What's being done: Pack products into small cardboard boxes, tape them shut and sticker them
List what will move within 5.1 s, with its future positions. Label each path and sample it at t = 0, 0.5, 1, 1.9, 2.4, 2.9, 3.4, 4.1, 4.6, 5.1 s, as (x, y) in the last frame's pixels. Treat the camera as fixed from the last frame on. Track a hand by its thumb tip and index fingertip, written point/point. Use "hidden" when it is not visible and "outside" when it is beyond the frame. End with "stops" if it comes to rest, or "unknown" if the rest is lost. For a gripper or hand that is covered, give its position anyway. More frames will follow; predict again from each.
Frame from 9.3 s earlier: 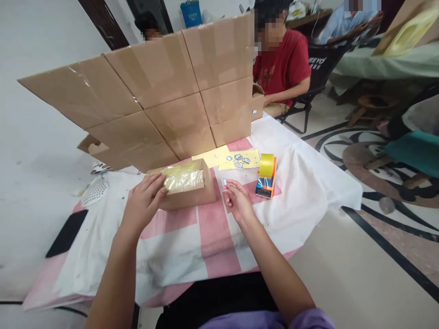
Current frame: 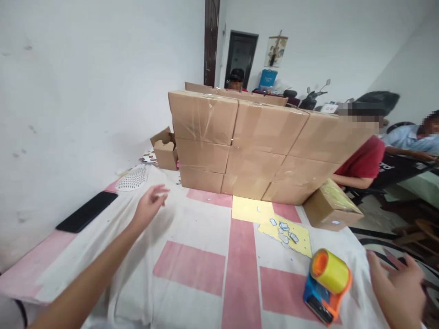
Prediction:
small cardboard box with notched flaps: (165, 150) (166, 148) (123, 194) (191, 238) (192, 244) stops
white and brown snack packets: (149, 158) (149, 158) (149, 158) (149, 158) (149, 154) (149, 151) (167, 178) (210, 247) (208, 254) (193, 251)
left hand: (169, 193)/(166, 186) (176, 154)/(165, 144) (99, 209)/(74, 199) (124, 242)/(143, 224) unknown

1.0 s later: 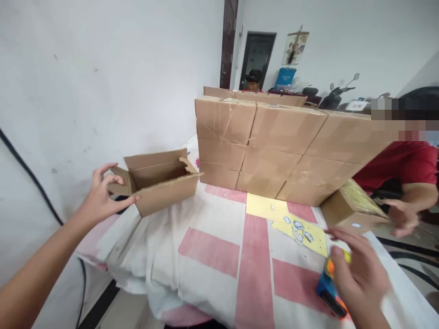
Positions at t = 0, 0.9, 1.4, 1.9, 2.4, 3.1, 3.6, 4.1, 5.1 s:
small cardboard box with notched flaps: (159, 183) (211, 225) (212, 231) (212, 231) (212, 231) (212, 231) (212, 231) (210, 231) (214, 233)
white and brown snack packets: (172, 154) (172, 154) (173, 152) (174, 149) (189, 173) (228, 234) (226, 238) (214, 235) (214, 235)
left hand: (142, 194)/(125, 185) (159, 221)/(171, 210) unknown
right hand: (321, 242)/(316, 230) (262, 248)/(259, 233) unknown

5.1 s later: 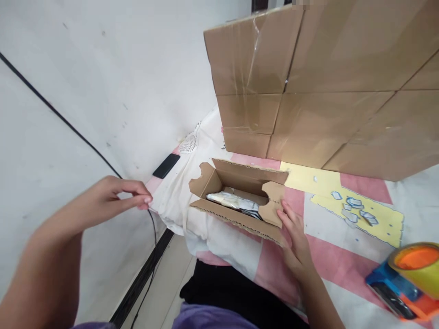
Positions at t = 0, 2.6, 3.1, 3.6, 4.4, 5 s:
left hand: (148, 200)/(145, 203) (183, 222)/(179, 212) unknown
right hand: (278, 233)/(276, 211) (151, 228)/(141, 215) unknown

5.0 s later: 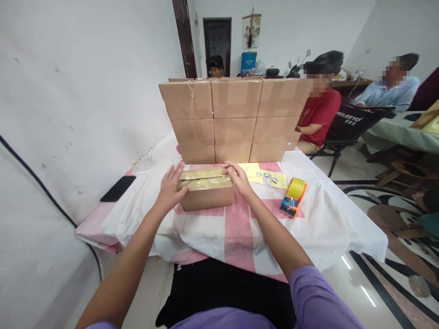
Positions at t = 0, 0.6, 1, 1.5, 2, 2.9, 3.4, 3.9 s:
tape dispenser with yellow tape: (293, 197) (291, 199) (278, 201) (267, 195) (277, 220) (287, 197) (288, 190) (288, 190)
strip of clear tape: hidden hidden hidden hidden (255, 244) (200, 204) (219, 186) (216, 174)
left hand: (187, 185)/(186, 165) (211, 189)/(206, 179) (232, 195)/(231, 188) (261, 217)/(263, 224) (257, 246)/(258, 251) (199, 200)/(203, 198) (211, 209)/(203, 195) (216, 191)/(215, 178)
right hand: (227, 166)/(224, 159) (292, 191)/(300, 190) (280, 194)/(278, 189) (281, 189)/(268, 193) (301, 206)/(283, 218) (300, 178)/(299, 177) (229, 171)/(229, 176) (215, 166)/(217, 168)

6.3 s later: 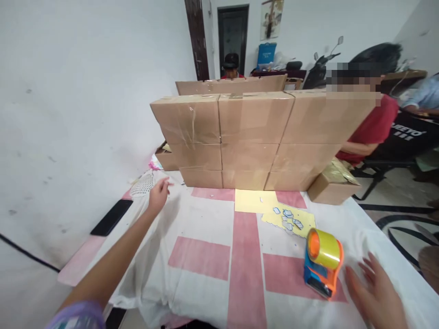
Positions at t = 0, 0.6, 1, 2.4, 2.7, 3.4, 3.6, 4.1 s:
small cardboard box with taped flaps: (167, 156) (156, 149) (137, 198) hidden (221, 245) stops
pack of wet wipes: hidden hidden (153, 155) (153, 155) (159, 155) (148, 164) (142, 181) (224, 249)
left hand: (169, 182)/(171, 179) (150, 151)/(151, 150) (91, 223)/(57, 235) (149, 187)/(150, 190) (163, 162)/(152, 159) (147, 172)/(146, 166) (132, 202)/(138, 174) (147, 236)/(173, 213)

